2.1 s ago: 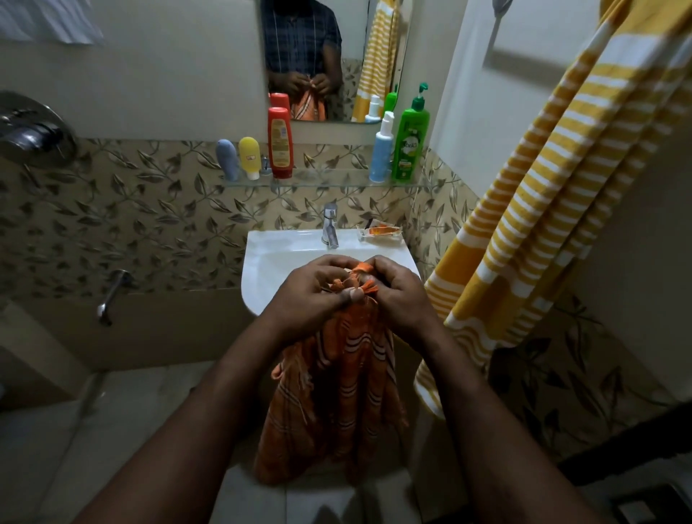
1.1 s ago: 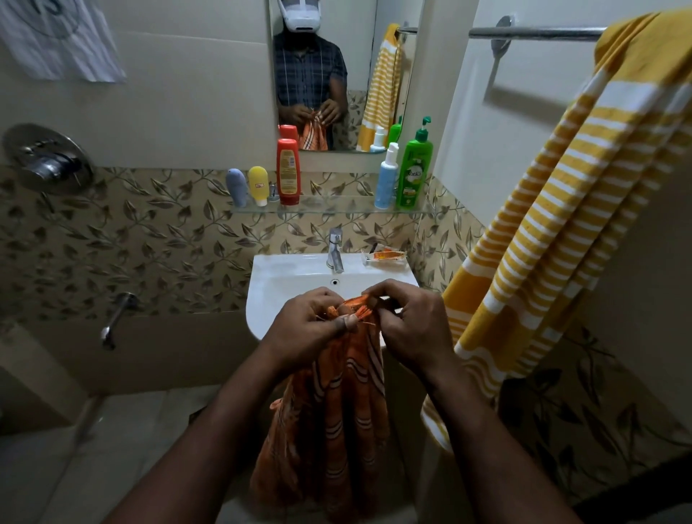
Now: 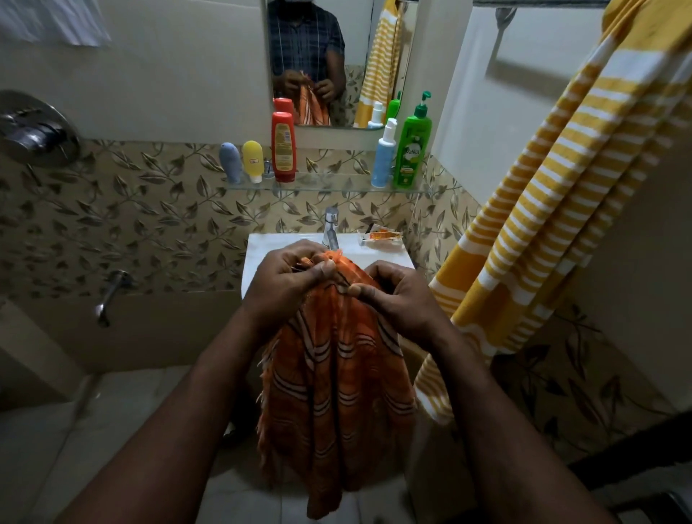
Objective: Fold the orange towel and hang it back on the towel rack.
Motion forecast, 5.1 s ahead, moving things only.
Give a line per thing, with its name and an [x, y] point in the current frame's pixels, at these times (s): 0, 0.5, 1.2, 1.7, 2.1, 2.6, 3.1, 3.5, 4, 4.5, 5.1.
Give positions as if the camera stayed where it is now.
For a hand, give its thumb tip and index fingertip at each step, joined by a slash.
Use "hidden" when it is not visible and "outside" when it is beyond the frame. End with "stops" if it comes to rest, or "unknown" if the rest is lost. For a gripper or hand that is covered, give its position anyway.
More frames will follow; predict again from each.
orange striped towel: [335, 378] [337, 374] [334, 374] [340, 373] [330, 366] [317, 358] [317, 335] [318, 328] [312, 331] [311, 345] [336, 363]
left hand: [332, 264]/[336, 269] [342, 283]/[344, 289] [336, 273]/[340, 280] [348, 289]/[349, 291] [340, 289]/[342, 294] [334, 283]/[337, 287] [333, 252]/[336, 256] [338, 253]/[343, 252] [330, 250]/[331, 256] [326, 248]/[323, 247] [350, 255]/[342, 252]
right hand: [349, 288]/[359, 289] [350, 283]/[359, 283] [354, 282]/[359, 284] [354, 272]/[358, 276] [361, 265]/[360, 270] [369, 260]/[366, 263] [361, 248]/[359, 246] [351, 250]/[347, 247] [354, 240]/[351, 239] [334, 260]/[335, 252] [345, 276]/[354, 269]

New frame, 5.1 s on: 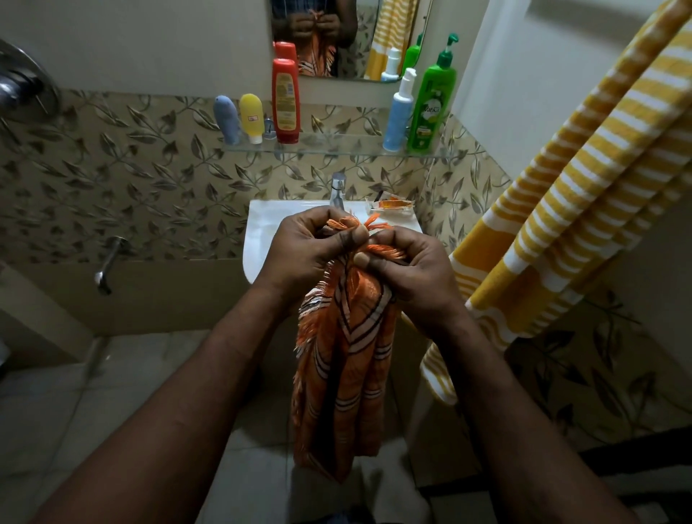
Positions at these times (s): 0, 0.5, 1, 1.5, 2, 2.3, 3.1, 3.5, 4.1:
orange striped towel: [346, 357] [355, 359] [344, 351] [337, 343] [342, 338] [346, 343] [334, 394] [352, 389] [368, 375]
left hand: [363, 235]/[354, 231] [364, 241]/[367, 260] [342, 230]/[351, 240] [358, 230]/[365, 227] [355, 233]/[346, 223] [350, 236]/[361, 228] [350, 254]/[358, 233] [378, 249]/[372, 222] [394, 251]/[373, 232]
right hand: [357, 259]/[367, 251] [363, 261]/[371, 258] [364, 267]/[366, 259] [363, 251]/[367, 241] [362, 244]/[370, 237] [378, 241]/[376, 234] [363, 279]/[360, 271] [395, 243]/[397, 234] [407, 233]/[424, 223]

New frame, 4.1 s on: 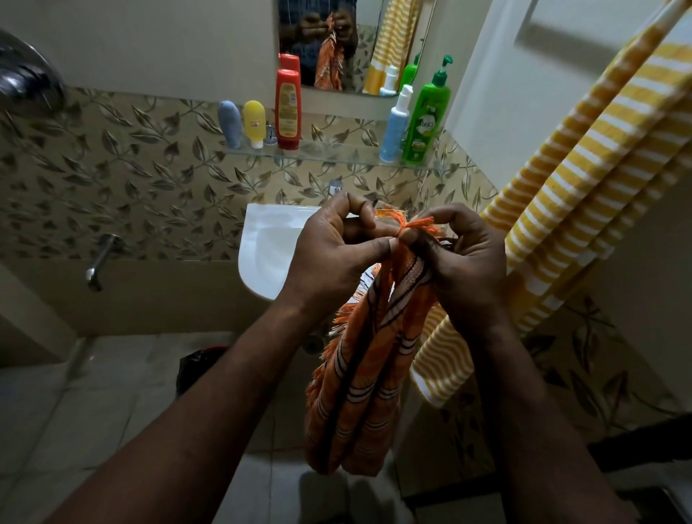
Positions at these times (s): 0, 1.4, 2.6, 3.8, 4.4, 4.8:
orange striped towel: [361, 362] [354, 358] [353, 377] [377, 379] [370, 378] [371, 374]
left hand: [388, 248]/[370, 229] [379, 244]/[366, 235] [383, 268]/[385, 259] [408, 265]/[398, 263] [419, 281]/[412, 277] [412, 266]/[410, 267]
right hand: [401, 231]/[417, 222] [394, 238]/[396, 232] [402, 241]/[408, 240] [419, 255]/[427, 254] [431, 251]/[435, 249] [430, 249]/[435, 248]

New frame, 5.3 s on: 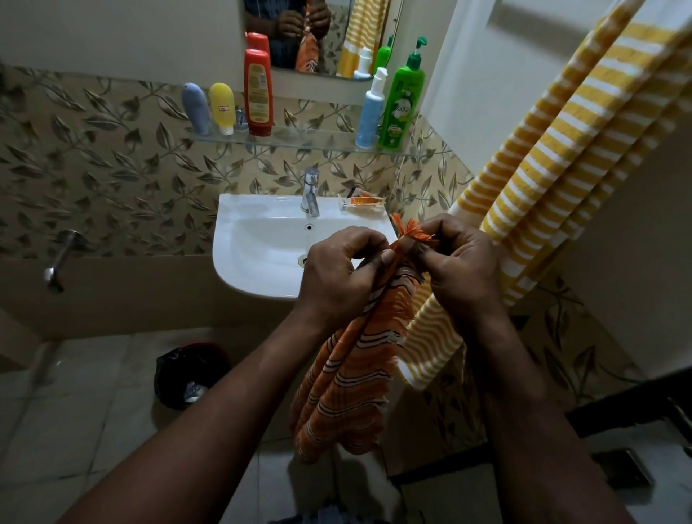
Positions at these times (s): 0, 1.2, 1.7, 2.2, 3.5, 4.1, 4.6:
orange striped towel: [353, 365] [361, 400] [367, 370] [362, 363] [387, 362] [361, 382] [369, 356]
left hand: [384, 253]/[385, 252] [392, 304]/[392, 283] [370, 272]/[369, 267] [365, 301]/[363, 300] [405, 279]/[408, 285] [405, 297]/[399, 304] [387, 288]/[384, 290]
right hand: [402, 239]/[408, 238] [402, 273]/[398, 264] [416, 253]/[412, 244] [411, 233]/[413, 228] [422, 225]/[423, 222] [434, 237]/[428, 239] [435, 244]/[433, 244]

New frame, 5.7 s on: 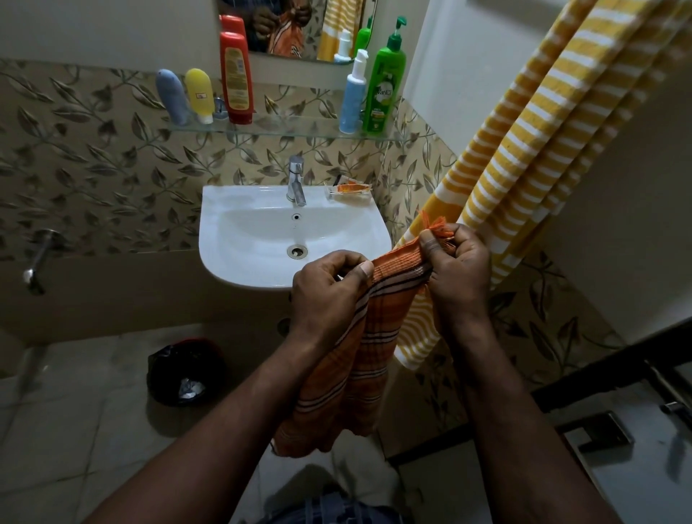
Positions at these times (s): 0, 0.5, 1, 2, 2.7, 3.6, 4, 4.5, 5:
orange striped towel: [355, 348] [360, 335] [369, 343] [387, 297] [300, 290] [317, 306] [338, 283] [334, 275] [335, 290]
left hand: [364, 262]/[369, 265] [361, 261]/[363, 269] [382, 263]/[387, 263] [375, 241]/[381, 239] [316, 227]/[321, 233] [336, 236]/[350, 236] [336, 224]/[351, 223] [338, 215]/[353, 212] [350, 219]/[364, 215]
right hand: [424, 232]/[425, 232] [418, 256]/[426, 232] [430, 257]/[419, 242] [420, 237]/[422, 222] [368, 233]/[344, 239] [354, 241]/[363, 235] [381, 228]/[379, 217] [389, 214]/[397, 195] [396, 215]/[378, 199]

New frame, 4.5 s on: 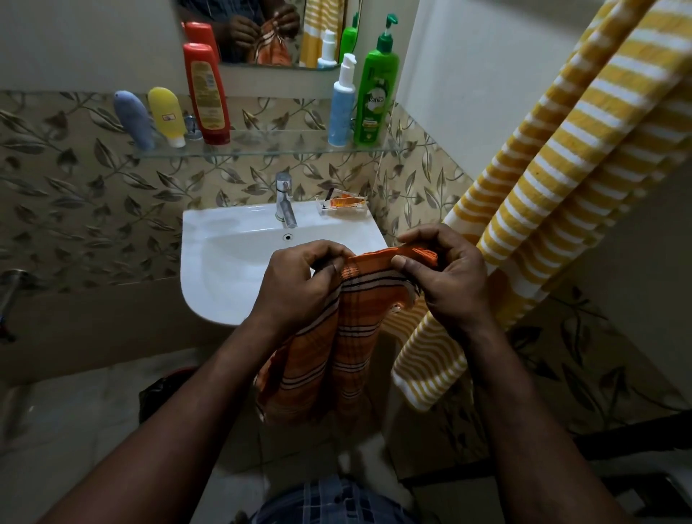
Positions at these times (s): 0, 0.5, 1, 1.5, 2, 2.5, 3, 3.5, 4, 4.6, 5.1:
orange striped towel: [333, 337] [336, 354] [339, 354] [350, 344] [358, 343] [359, 348] [353, 322] [327, 330] [312, 339] [339, 339] [343, 338]
left hand: [333, 261]/[351, 256] [349, 266]/[364, 259] [351, 266]/[350, 255] [345, 299]/[343, 291] [326, 300]/[344, 279] [376, 307]/[369, 311] [323, 279]/[319, 289] [304, 272]/[295, 293] [299, 264]/[283, 280] [296, 252]/[282, 278] [317, 282]/[302, 292]
right hand: [396, 258]/[405, 237] [404, 257]/[380, 238] [378, 293]/[368, 296] [391, 242]/[383, 241] [400, 219]/[391, 215] [414, 208]/[403, 202] [415, 219]/[404, 215] [406, 239]/[393, 232] [409, 249]/[399, 242] [417, 252]/[414, 236] [425, 256]/[419, 249]

